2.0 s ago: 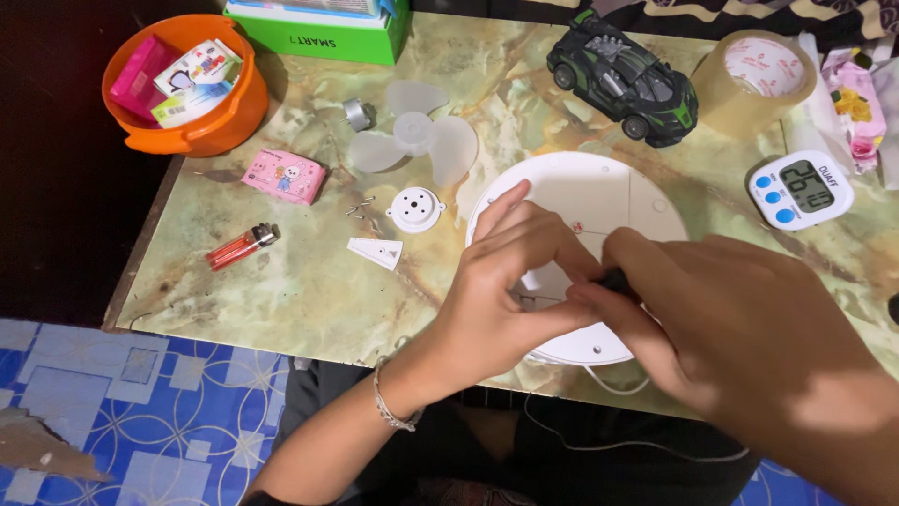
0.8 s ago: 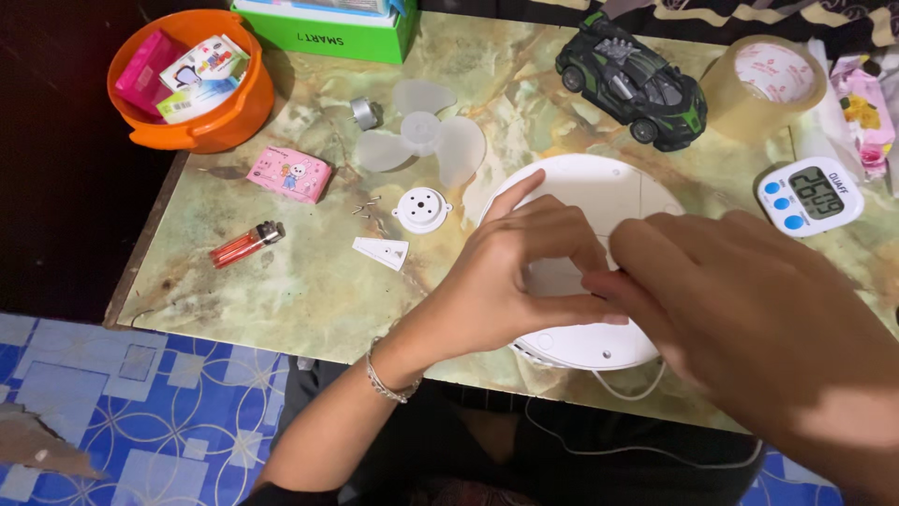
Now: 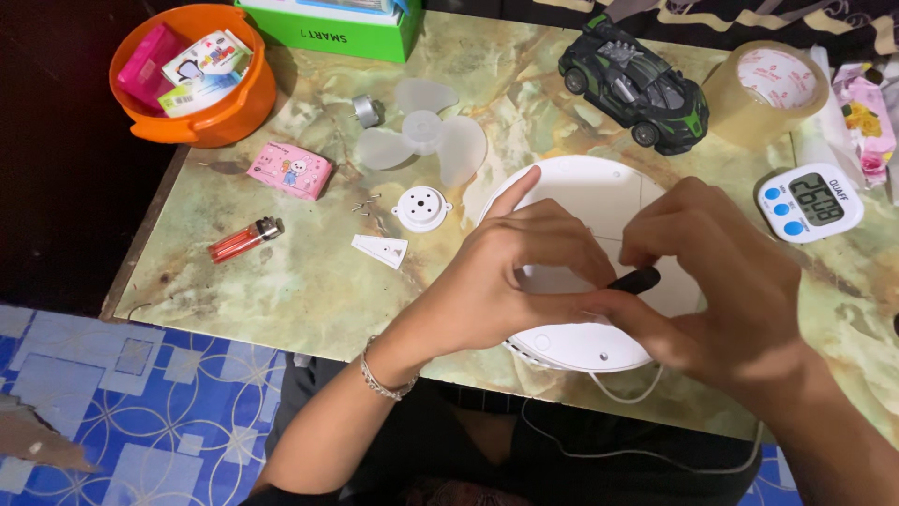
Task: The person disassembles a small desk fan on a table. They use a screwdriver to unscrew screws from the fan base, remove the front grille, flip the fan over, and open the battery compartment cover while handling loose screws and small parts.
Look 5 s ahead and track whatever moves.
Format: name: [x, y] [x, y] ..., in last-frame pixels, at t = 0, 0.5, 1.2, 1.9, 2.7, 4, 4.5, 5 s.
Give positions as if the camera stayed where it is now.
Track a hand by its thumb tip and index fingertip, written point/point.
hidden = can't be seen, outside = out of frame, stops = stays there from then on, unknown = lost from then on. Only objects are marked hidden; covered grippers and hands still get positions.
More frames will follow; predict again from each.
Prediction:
black-handled screwdriver: [629, 284] [628, 263] [615, 274] [610, 277] [616, 281] [609, 274] [610, 272] [605, 278]
left hand: [601, 315]/[597, 297] [609, 308]/[590, 289] [603, 315]/[598, 284] [593, 316]/[600, 279] [600, 318]/[585, 289] [601, 322]/[593, 276] [584, 306]/[595, 288] [592, 317]/[591, 280]
right hand: [585, 292]/[633, 253] [594, 272]/[633, 227] [621, 284]/[636, 220] [613, 302]/[625, 245] [601, 293]/[652, 238] [610, 282]/[623, 218] [615, 279]/[643, 230] [608, 296]/[617, 234]

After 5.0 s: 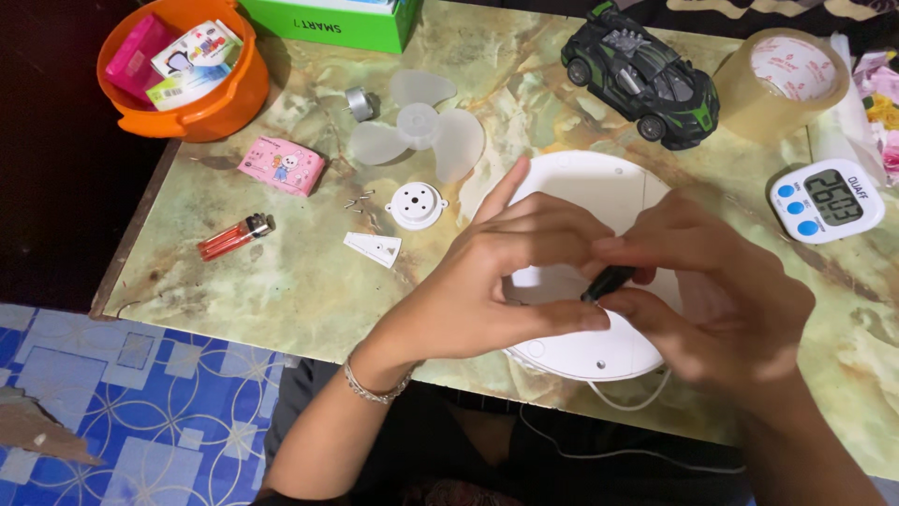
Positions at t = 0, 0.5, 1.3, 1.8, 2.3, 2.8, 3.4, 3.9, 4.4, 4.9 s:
black-handled screwdriver: [605, 284] [604, 277] [611, 279] [608, 278] [613, 266] [615, 273] [598, 279] [606, 273] [609, 271] [615, 278]
left hand: [591, 324]/[590, 285] [593, 321]/[583, 275] [583, 313]/[591, 290] [593, 318]/[586, 288] [584, 305]/[597, 278] [596, 314]/[584, 294] [582, 322]/[568, 303] [593, 324]/[582, 289] [593, 322]/[594, 288] [607, 333]/[591, 290]
right hand: [608, 302]/[618, 238] [610, 297]/[645, 227] [612, 278]/[615, 229] [600, 281]/[650, 232] [629, 265]/[637, 219] [604, 295]/[656, 222] [595, 298]/[597, 234] [584, 296]/[639, 245] [606, 291]/[639, 233] [604, 288]/[658, 248]

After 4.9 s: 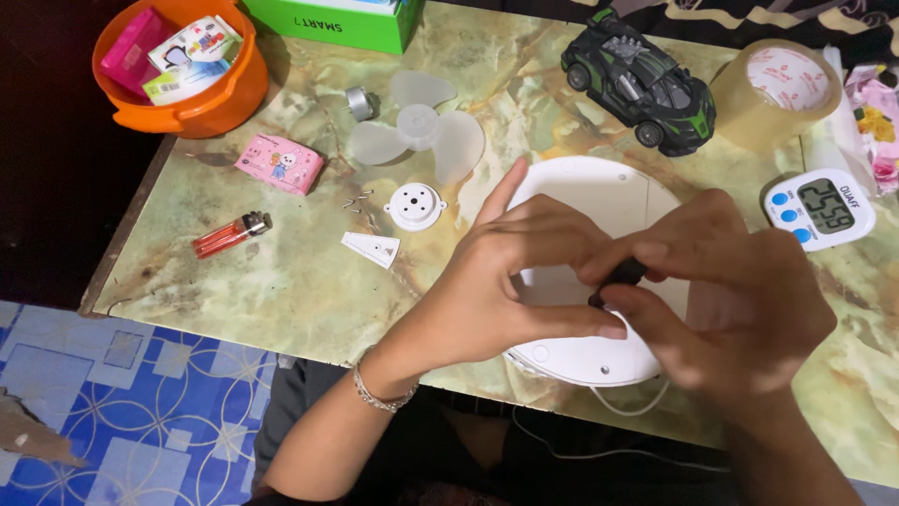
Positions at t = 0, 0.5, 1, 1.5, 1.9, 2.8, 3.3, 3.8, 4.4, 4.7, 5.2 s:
left hand: [607, 336]/[592, 293] [590, 313]/[610, 289] [601, 329]/[597, 302] [595, 314]/[604, 287] [605, 326]/[600, 293] [595, 331]/[599, 314] [595, 338]/[607, 283] [597, 327]/[597, 305] [596, 328]/[613, 279] [588, 309]/[605, 285] [597, 330]/[589, 306]
right hand: [606, 291]/[661, 253] [631, 288]/[648, 240] [601, 306]/[642, 247] [624, 279]/[608, 225] [597, 301]/[657, 236] [634, 301]/[612, 246] [622, 286]/[645, 244] [641, 280]/[625, 253] [638, 276]/[650, 235] [625, 279]/[626, 246] [621, 315]/[650, 236]

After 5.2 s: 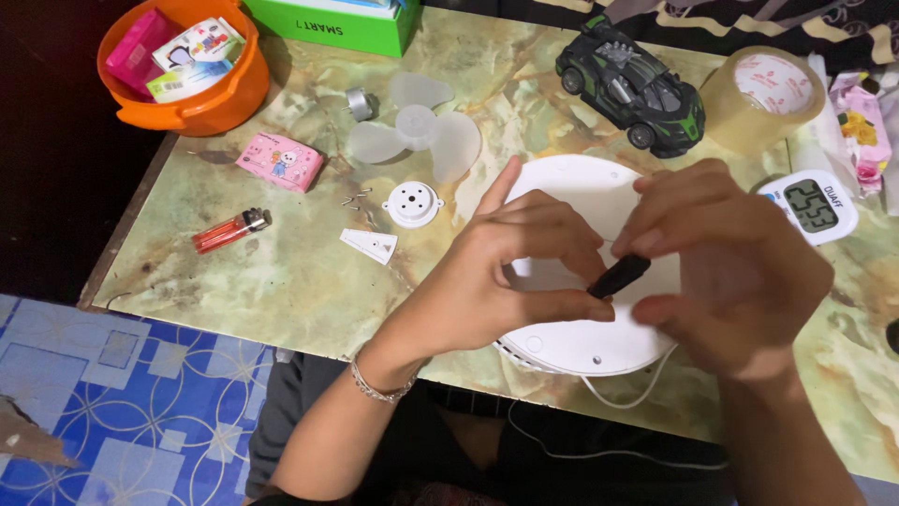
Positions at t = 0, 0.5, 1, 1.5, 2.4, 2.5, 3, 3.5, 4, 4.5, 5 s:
black-handled screwdriver: [614, 278] [600, 286] [607, 256] [604, 272] [616, 266] [616, 277] [739, 189] [731, 180] [720, 186] [713, 197] [710, 202]
small metal screw: [570, 315] [570, 315] [570, 315] [570, 315] [570, 315] [570, 315] [570, 315] [584, 324] [487, 229] [380, 210] [377, 215]
left hand: [596, 322]/[587, 299] [580, 321]/[584, 296] [599, 303]/[583, 277] [586, 309]/[588, 281] [590, 300]/[607, 254] [579, 281]/[612, 251] [551, 304]/[579, 280] [573, 334]/[573, 322] [483, 230]/[479, 219] [377, 212]/[365, 202] [375, 210]/[367, 201]
right hand: [620, 305]/[649, 227] [609, 287]/[611, 250] [611, 290]/[649, 198] [608, 291]/[623, 234] [634, 263]/[664, 216] [619, 275]/[657, 227] [794, 169]/[820, 137] [785, 157]/[797, 129] [771, 157]/[780, 136] [758, 171]/[720, 174] [755, 186]/[715, 190]

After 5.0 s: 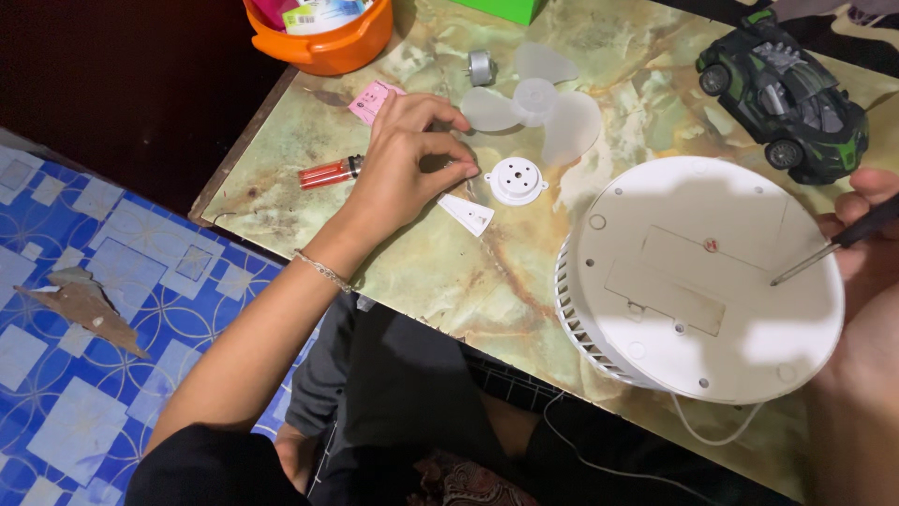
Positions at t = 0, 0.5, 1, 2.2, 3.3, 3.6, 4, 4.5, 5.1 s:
black-handled screwdriver: [847, 236] [859, 240] [876, 230] [727, 371] [664, 359] [680, 359] [665, 344] [704, 398] outside
round white desk fan body: [702, 278] [702, 278] [702, 278] [720, 252] [728, 259] [736, 260] [745, 254] [750, 262] [750, 262]
white rectangular battery cover: [667, 298] [667, 298] [667, 298] [667, 298] [667, 298] [667, 298] [712, 283] [709, 283] [667, 170]
left hand: [471, 175]/[465, 164] [492, 174]/[487, 106] [622, 405]/[727, 290] [634, 355]/[706, 207] [645, 360]/[696, 220] [648, 359]/[697, 220] [656, 351]/[701, 219] [662, 307]/[689, 284] [654, 177]/[656, 158]
right hand: outside/[857, 224] outside outside [712, 388]/[791, 386] [625, 404]/[649, 395] [650, 405]/[683, 395] [641, 393]/[635, 377] [688, 492]/[702, 472] outside

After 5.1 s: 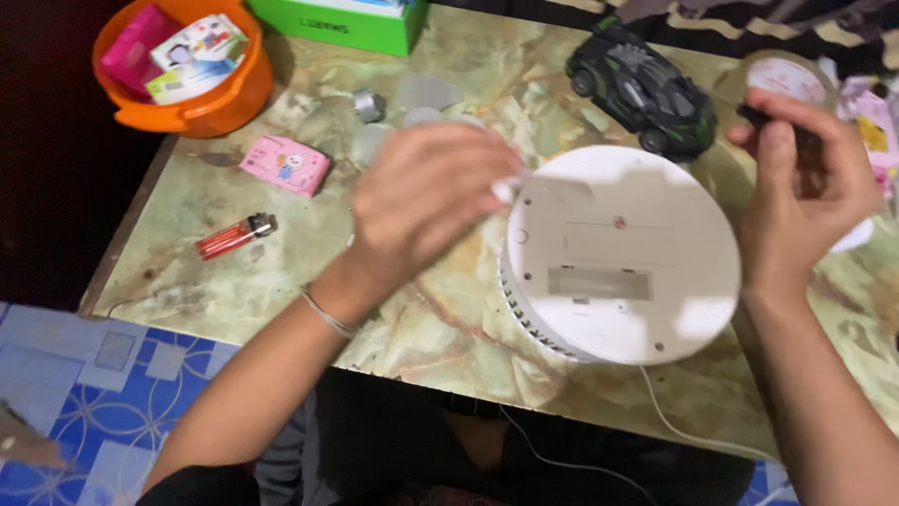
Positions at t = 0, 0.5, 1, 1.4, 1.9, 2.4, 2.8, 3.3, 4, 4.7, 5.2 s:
black-handled screwdriver: [766, 122] [746, 141] [730, 142] [720, 145] [734, 142] [725, 147] [723, 144] [730, 131] [844, 142] [689, 344] [662, 356]
round white desk fan body: [621, 254] [621, 254] [621, 254] [621, 254] [621, 254] [621, 254] [621, 254] [627, 241] [599, 264] [595, 258] [593, 257]
white rectangular battery cover: [527, 184] [350, 120] [322, 235] [340, 252] [339, 241] [331, 238] [324, 235] [326, 223] stops
red lighter: [235, 236] [235, 236] [235, 236] [235, 236] [230, 221] [228, 223] [234, 221] [245, 219] stops
left hand: [517, 192]/[514, 175] [326, 131]/[327, 109] [298, 241]/[314, 226] [319, 259]/[339, 251] [322, 259]/[334, 241] [326, 257]/[328, 228] [352, 274]/[328, 210] [591, 209]/[573, 128] [598, 223]/[622, 161] [591, 219]/[617, 158] [593, 217]/[616, 156]
right hand: [779, 113]/[783, 97] [758, 144]/[753, 126] [752, 149]/[730, 138] [751, 148]/[725, 147] [752, 155]/[725, 156] [749, 153]/[727, 148] [751, 148]/[728, 137] [745, 130]/[740, 122] [824, 162]/[873, 136] [691, 339]/[772, 305] [645, 367]/[732, 340]

